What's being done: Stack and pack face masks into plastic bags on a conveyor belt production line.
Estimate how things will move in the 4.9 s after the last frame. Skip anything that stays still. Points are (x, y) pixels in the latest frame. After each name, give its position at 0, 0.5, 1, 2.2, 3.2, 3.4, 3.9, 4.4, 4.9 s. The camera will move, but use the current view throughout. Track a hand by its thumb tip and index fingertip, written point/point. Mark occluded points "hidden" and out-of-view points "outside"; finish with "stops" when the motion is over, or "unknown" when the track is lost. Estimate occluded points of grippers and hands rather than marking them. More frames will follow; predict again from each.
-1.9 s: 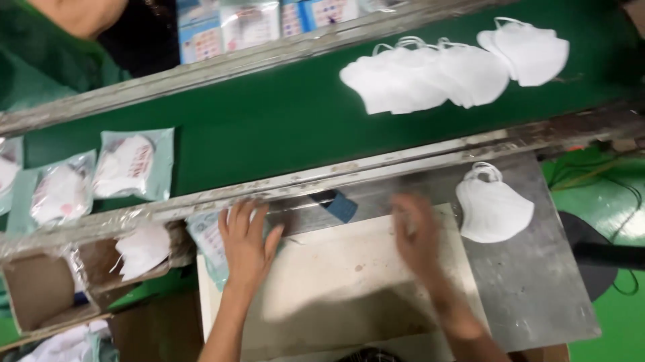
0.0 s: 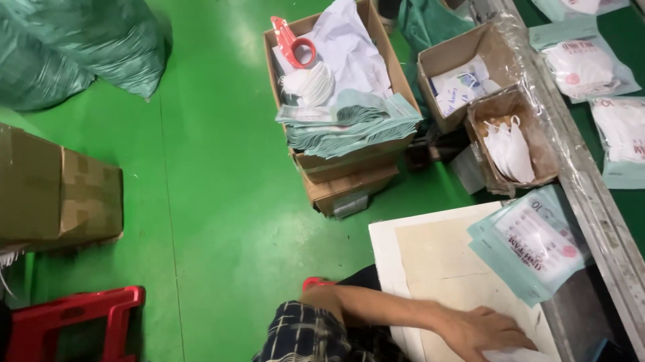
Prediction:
stack of white face masks: (516, 356) (521, 347) (526, 338) (502, 336) (504, 332) outside (492, 343) (488, 361) (472, 357)
teal printed plastic bag: (532, 244) (532, 244) (532, 244) (532, 244) (489, 265) (487, 271) (522, 276) (505, 276) (502, 277)
left hand: outside/(531, 348) outside (491, 339)/(508, 324) (480, 342)/(500, 318) (446, 290)/(456, 288) (444, 292)/(452, 290) (482, 283)/(480, 292) (475, 252)/(480, 254) (430, 336)/(451, 333)

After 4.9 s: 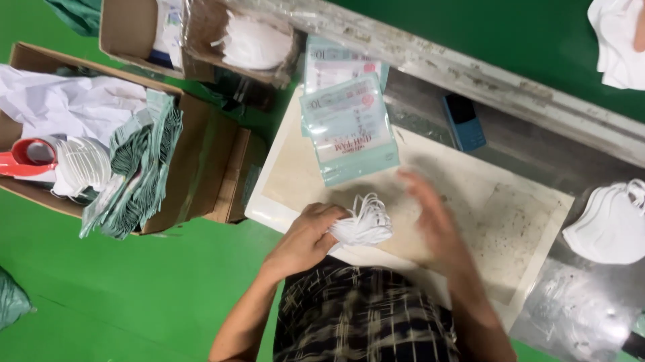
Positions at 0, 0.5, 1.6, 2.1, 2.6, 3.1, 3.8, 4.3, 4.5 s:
stack of white face masks: (361, 225) (357, 271) (343, 273) (337, 252) (306, 206) (279, 200) (262, 182) (357, 236) (375, 240)
single white face mask: hidden hidden hidden (348, 222) (327, 111) (263, 35) (248, 28) stops
left hand: (340, 236)/(349, 218) (339, 278)/(353, 247) (330, 285)/(331, 265) (323, 260)/(327, 226) (288, 228)/(283, 191) (268, 223)/(255, 187) (253, 205)/(232, 169) (339, 243)/(333, 210) (360, 233)/(366, 198)
right hand: (408, 209)/(398, 175) (362, 250)/(338, 249) (352, 249)/(357, 246) (350, 193)/(346, 196) (334, 55)/(333, 59) outside (263, 120)/(249, 109) (379, 224)/(372, 189) (389, 235)/(405, 185)

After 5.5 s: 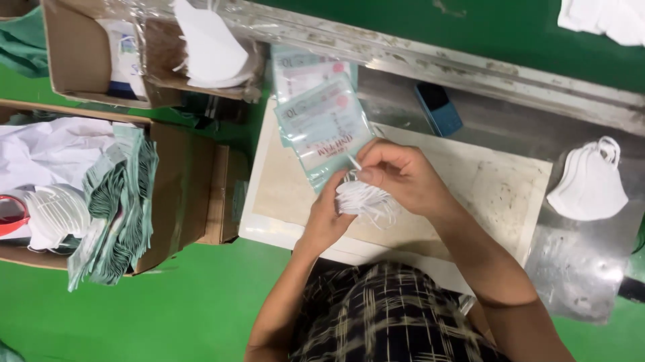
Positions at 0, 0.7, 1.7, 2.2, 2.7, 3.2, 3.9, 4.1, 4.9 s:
stack of white face masks: (365, 198) (282, 187) (402, 198) (427, 217) (423, 190) (431, 212) (408, 196) (389, 191) (382, 195)
teal printed plastic bag: (326, 131) (326, 131) (326, 131) (326, 131) (326, 131) (326, 131) (326, 131) (324, 121) (370, 155)
single white face mask: hidden (256, 84) (164, 66) stops
left hand: (356, 210)/(342, 170) (287, 202)/(271, 173) (368, 211)/(377, 171) (400, 227)/(405, 210) (407, 200)/(401, 178) (422, 231)/(417, 182) (350, 173)/(350, 165) (331, 171)/(336, 160) (387, 214)/(389, 205)
right hand: (363, 178)/(361, 176) (243, 44)/(247, 41) (394, 211)/(416, 162) (574, 207)/(621, 186) (575, 203)/(581, 197) (413, 233)/(449, 168) (425, 189)/(422, 177) (403, 182)/(398, 173) (398, 191)/(395, 185)

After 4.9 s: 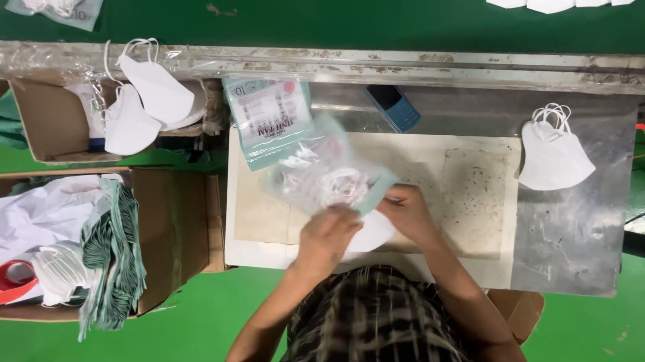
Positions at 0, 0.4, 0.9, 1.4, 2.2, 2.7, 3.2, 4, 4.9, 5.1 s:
stack of white face masks: (355, 206) (326, 201) (339, 215) (348, 200) (332, 196) outside stops
teal printed plastic bag: (328, 173) (271, 194) (328, 218) (343, 200) (329, 193) outside stops
single white face mask: (158, 90) (158, 90) (158, 90) (158, 90) (158, 90) (157, 95) (152, 107) hidden hidden hidden
single white face mask: (129, 125) (129, 125) (129, 125) (129, 125) (129, 125) (124, 120) (92, 191) (156, 97) hidden hidden
stack of white face masks: hidden hidden hidden hidden hidden outside outside outside outside (401, 147)
left hand: (358, 226)/(356, 218) (326, 216)/(317, 195) (376, 296)/(375, 279) (274, 264)/(267, 249) (287, 223)/(276, 201) (141, 152)/(128, 134) (107, 200)/(108, 194) (200, 120)/(176, 102) outside (390, 166)/(391, 106)
right hand: (371, 199)/(367, 193) (381, 179)/(384, 156) (375, 219)/(363, 200) (377, 167)/(375, 155) (329, 178)/(334, 174) (175, 93)/(197, 90) (175, 95)/(171, 95) (339, 146)/(331, 132) (438, 17)/outside (440, 157)/(443, 83)

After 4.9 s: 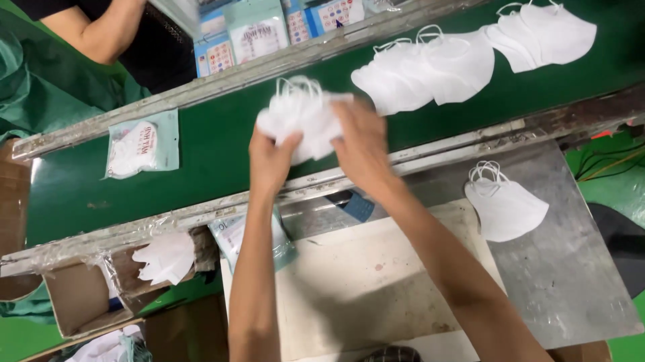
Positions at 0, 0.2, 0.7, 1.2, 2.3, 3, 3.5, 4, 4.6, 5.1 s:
stack of white face masks: (304, 121) (332, 252) (340, 290) (308, 328) (330, 301) (342, 293) (326, 304) (356, 296) (328, 286) (333, 326)
teal printed plastic bag: (247, 239) (247, 239) (247, 239) (247, 239) (247, 239) (266, 257) (278, 262) (320, 255) (267, 302) (331, 325)
left hand: (299, 134)/(286, 115) (330, 269)/(311, 224) (348, 303)/(324, 270) (305, 347)/(291, 317) (334, 318)/(313, 291) (283, 298)/(280, 284) (296, 314)/(295, 306) (326, 331)/(313, 323) (322, 311)/(312, 288) (319, 348)/(306, 327)
right hand: (334, 143)/(332, 105) (373, 246)/(350, 191) (347, 305)/(348, 244) (369, 292)/(375, 234) (345, 311)/(334, 290) (346, 286)/(343, 267) (329, 292)/(325, 287) (359, 287)/(356, 280) (352, 305)/(345, 284) (348, 322)/(340, 321)

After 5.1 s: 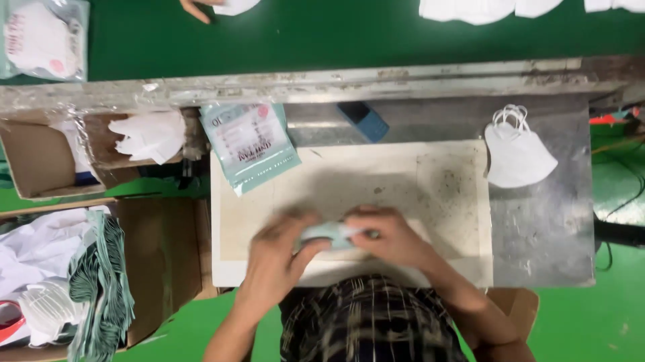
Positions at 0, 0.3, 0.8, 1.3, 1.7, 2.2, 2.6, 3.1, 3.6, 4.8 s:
stack of white face masks: (331, 237) (323, 244) (333, 238) (328, 202) (231, 36) (213, 35) stops
teal printed plastic bag: (328, 236) (326, 234) (328, 234) (328, 192) (217, 31) (200, 32) stops
stack of white face masks: hidden outside outside outside outside outside (390, 191) (354, 195) (250, 311) (328, 195)
left hand: (328, 246)/(317, 225) (303, 222)/(305, 215) (315, 231)/(311, 215) (298, 168)/(299, 180) (225, 18)/outside outside (364, 182)/(380, 133) (365, 209)/(340, 163) (331, 239)/(324, 216) (257, 185)/(254, 170)
right hand: (350, 234)/(342, 231) (360, 229)/(348, 215) (363, 212)/(366, 213) (375, 191)/(381, 164) (496, 101)/(520, 65) (477, 27)/(482, 0) (414, 190)/(413, 134) (359, 207)/(384, 149) (397, 186)/(387, 155) (340, 186)/(336, 178)

